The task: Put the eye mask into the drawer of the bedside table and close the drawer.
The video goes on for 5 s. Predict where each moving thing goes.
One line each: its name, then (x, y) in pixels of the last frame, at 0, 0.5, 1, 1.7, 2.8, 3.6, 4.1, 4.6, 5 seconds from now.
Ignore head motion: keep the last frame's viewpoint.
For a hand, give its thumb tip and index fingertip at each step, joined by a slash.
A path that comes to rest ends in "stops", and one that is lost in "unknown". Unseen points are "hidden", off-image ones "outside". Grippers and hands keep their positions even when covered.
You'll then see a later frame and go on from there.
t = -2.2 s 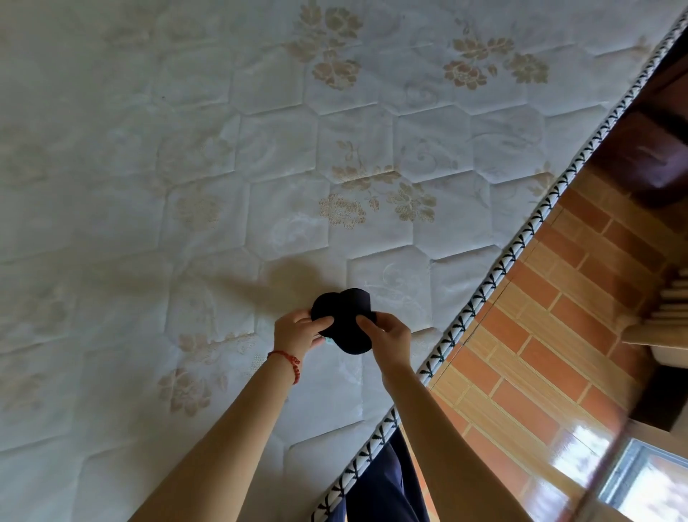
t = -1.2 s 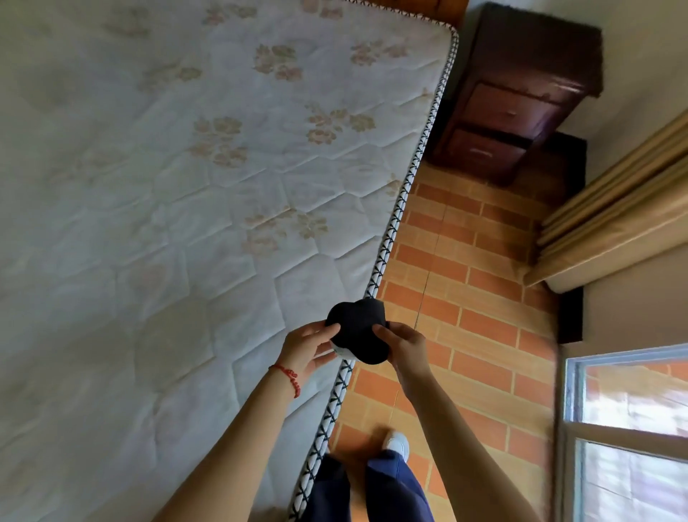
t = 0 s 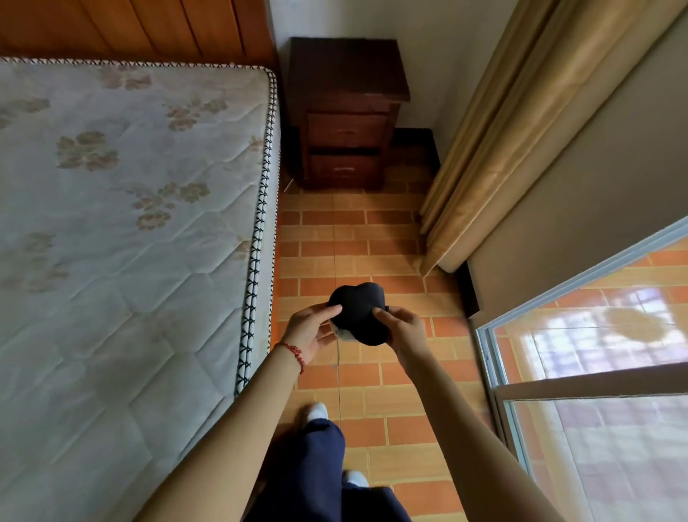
black eye mask: (359, 312) (353, 246) (373, 179) (358, 128) (348, 120) (341, 144) (339, 157) (340, 167) (335, 165)
left hand: (342, 309)/(341, 306) (337, 242)/(337, 241) (359, 177)/(358, 177) (347, 126)/(345, 127) (340, 118)/(340, 119) (335, 139)/(335, 143) (336, 156)/(334, 154) (336, 165)/(335, 162) (331, 164)/(330, 160)
right hand: (372, 313)/(377, 317) (364, 249)/(368, 251) (381, 181)/(390, 183) (365, 130)/(369, 128) (355, 118)/(357, 119) (346, 145)/(347, 142) (344, 156)/(345, 154) (345, 166)/(346, 164) (340, 163)/(342, 161)

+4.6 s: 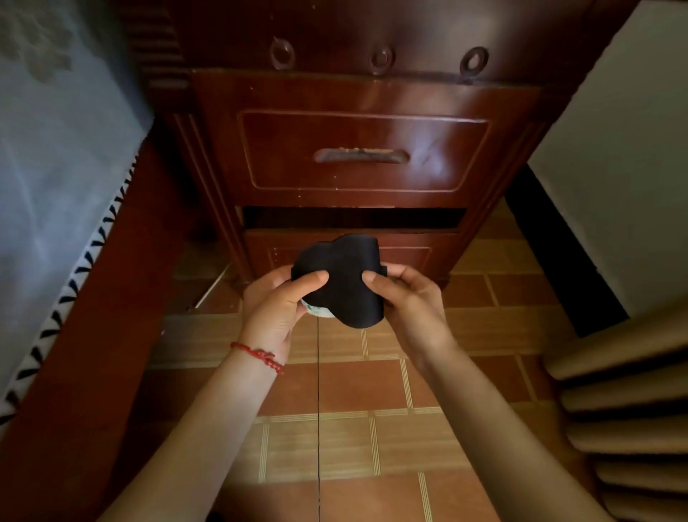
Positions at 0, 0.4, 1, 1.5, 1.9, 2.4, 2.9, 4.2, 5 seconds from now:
black eye mask: (342, 280) (321, 276) (288, 252) (285, 241) (279, 235) (250, 232) (269, 262) (265, 293) (271, 298)
red-brown wooden drawer: (362, 151) (362, 151) (362, 151) (362, 148) (360, 151) (365, 173) (373, 198) (372, 222) (367, 221)
left hand: (325, 275)/(323, 262) (304, 272)/(299, 260) (268, 251)/(258, 236) (264, 243)/(253, 223) (257, 236)/(243, 218) (223, 240)/(215, 218) (236, 271)/(232, 250) (230, 306)/(226, 279) (235, 311)/(233, 289)
right hand: (359, 277)/(364, 268) (344, 270)/(347, 259) (371, 106)/(370, 145) (372, 76)/(372, 135) (376, 70)/(371, 128) (382, 98)/(375, 156) (400, 123)/(395, 176) (403, 155)/(398, 209) (407, 173)/(399, 219)

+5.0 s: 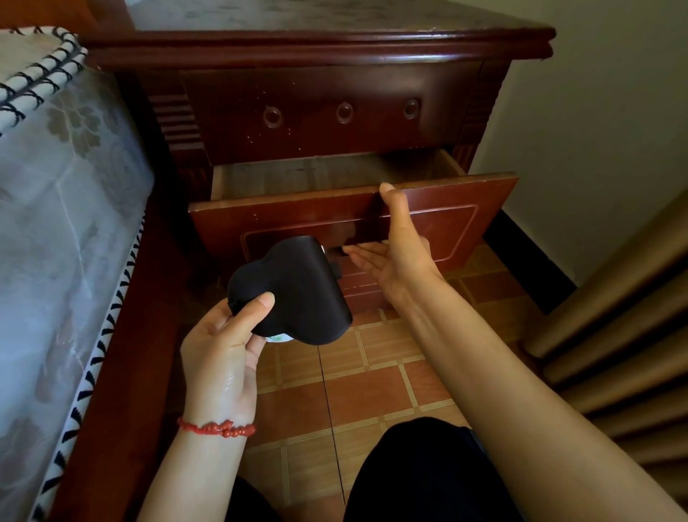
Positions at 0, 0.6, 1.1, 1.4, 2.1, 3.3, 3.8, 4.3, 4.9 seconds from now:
black eye mask: (292, 291) (305, 317) (304, 327) (307, 335) (318, 330) (339, 174) (342, 217) (342, 222) (349, 221)
red-brown wooden drawer: (355, 226) (350, 245) (346, 249) (345, 252) (352, 256) stops
left hand: (268, 302)/(262, 289) (284, 324)/(272, 306) (282, 332)/(273, 317) (285, 338)/(279, 326) (298, 333)/(291, 318) (323, 174)/(314, 170) (331, 220)/(304, 208) (327, 218)/(303, 207) (320, 192)/(311, 183)
right hand: (378, 187)/(378, 223) (376, 226)/(364, 246) (376, 243)/(363, 257) (376, 247)/(366, 257) (384, 254)/(364, 270) (360, 168)/(360, 174) (360, 216)/(360, 215) (364, 215)/(368, 211) (378, 184)/(377, 185)

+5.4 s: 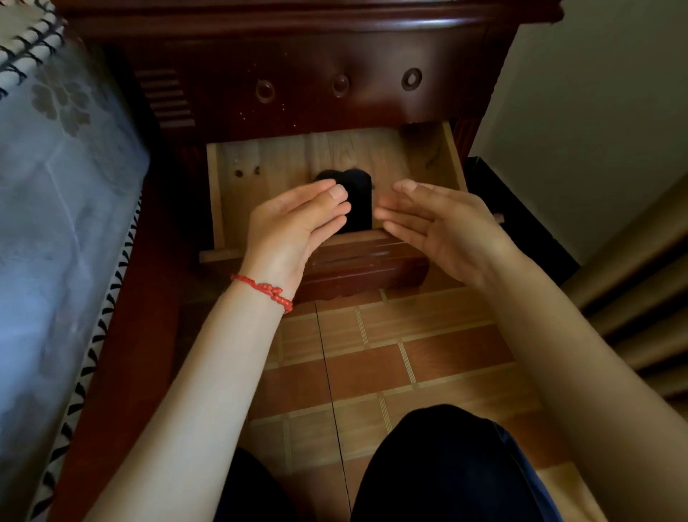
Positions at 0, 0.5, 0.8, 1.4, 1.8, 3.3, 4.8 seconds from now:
red-brown wooden drawer: (349, 237) (349, 237) (349, 237) (351, 236) (352, 232) (352, 188) (357, 192)
left hand: (337, 192)/(336, 184) (359, 272)/(360, 271) (350, 269)/(347, 271) (323, 245)/(330, 253) (325, 231)/(333, 251) (332, 139)/(333, 193) (329, 146)/(331, 199)
right hand: (402, 185)/(391, 186) (385, 269)/(371, 272) (384, 255)/(373, 264) (399, 235)/(380, 250) (402, 222)/(383, 248) (385, 137)/(376, 192) (387, 140)/(382, 190)

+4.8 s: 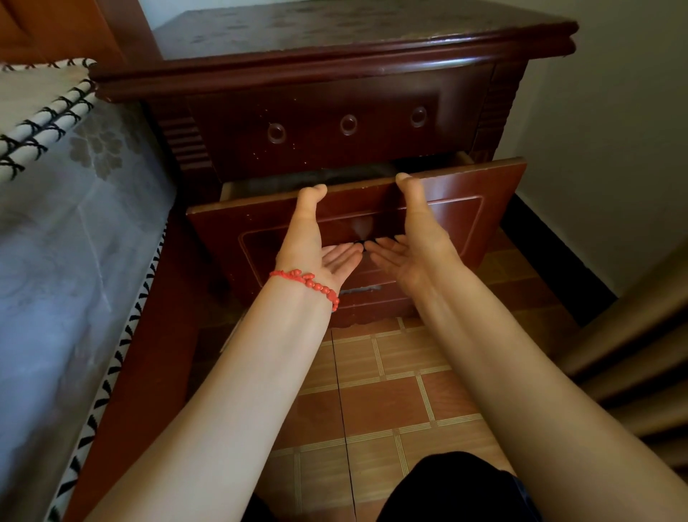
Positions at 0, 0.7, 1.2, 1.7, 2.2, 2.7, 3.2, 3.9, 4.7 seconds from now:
red-brown wooden drawer: (362, 229) (357, 216) (350, 207) (353, 214) (353, 213) (355, 219) (351, 215) (347, 194) (346, 189)
left hand: (334, 187)/(339, 235) (331, 166)/(338, 221) (326, 155)/(330, 205) (336, 162)/(338, 210) (333, 162)/(336, 213) (331, 169)/(338, 223) (329, 165)/(335, 218) (326, 142)/(327, 192) (323, 133)/(327, 185)
right hand: (392, 178)/(391, 225) (380, 161)/(381, 209) (372, 153)/(374, 200) (379, 160)/(380, 205) (380, 161)/(377, 208) (382, 164)/(378, 208) (376, 162)/(376, 207) (369, 140)/(371, 183) (367, 131)/(366, 177)

